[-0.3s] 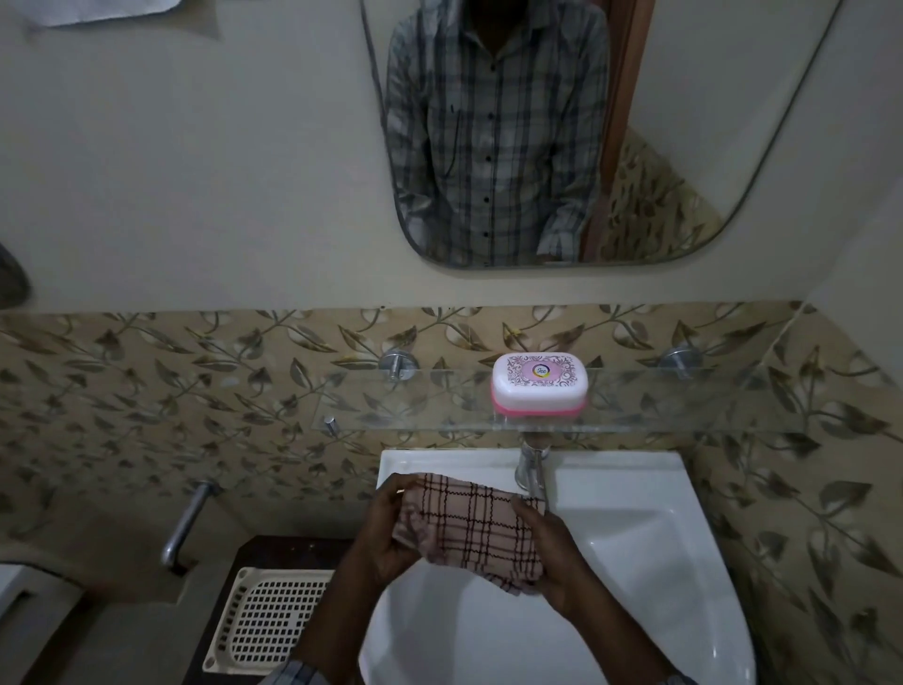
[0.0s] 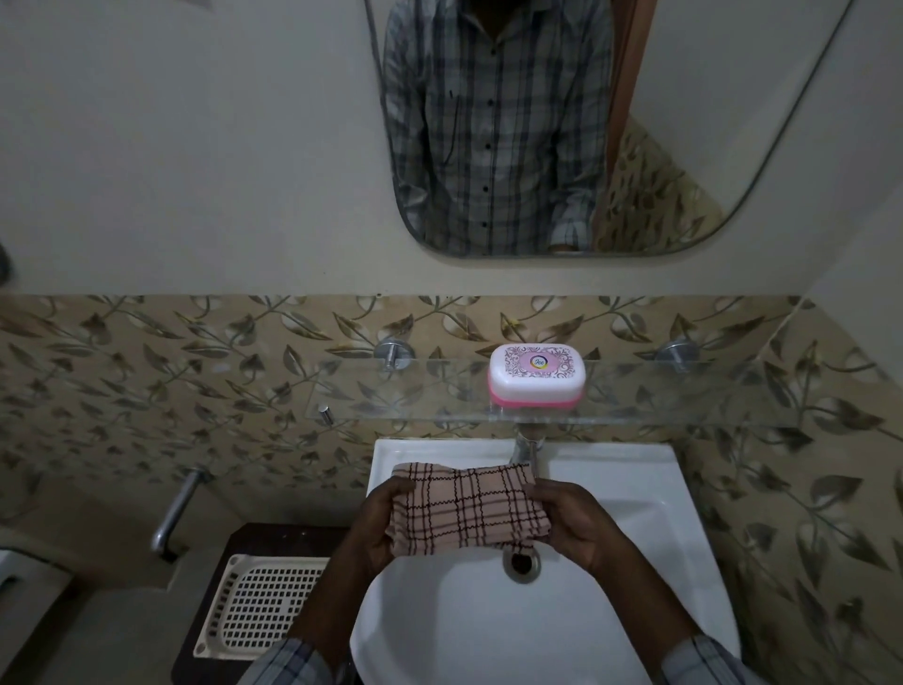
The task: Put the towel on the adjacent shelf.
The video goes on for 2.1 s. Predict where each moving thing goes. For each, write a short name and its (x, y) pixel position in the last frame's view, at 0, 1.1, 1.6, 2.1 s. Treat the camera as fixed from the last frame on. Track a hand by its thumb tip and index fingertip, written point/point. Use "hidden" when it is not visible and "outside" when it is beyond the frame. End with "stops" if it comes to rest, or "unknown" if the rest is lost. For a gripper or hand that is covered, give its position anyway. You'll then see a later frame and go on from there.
pink plaid towel: (467, 507) (375, 520) (268, 591) (278, 597)
left hand: (425, 495)/(428, 507) (305, 503)/(315, 513) (213, 601)/(224, 579) (234, 592)/(233, 577)
right hand: (525, 493)/(509, 491) (418, 492)/(411, 501) (315, 581)/(319, 573) (318, 585)/(333, 570)

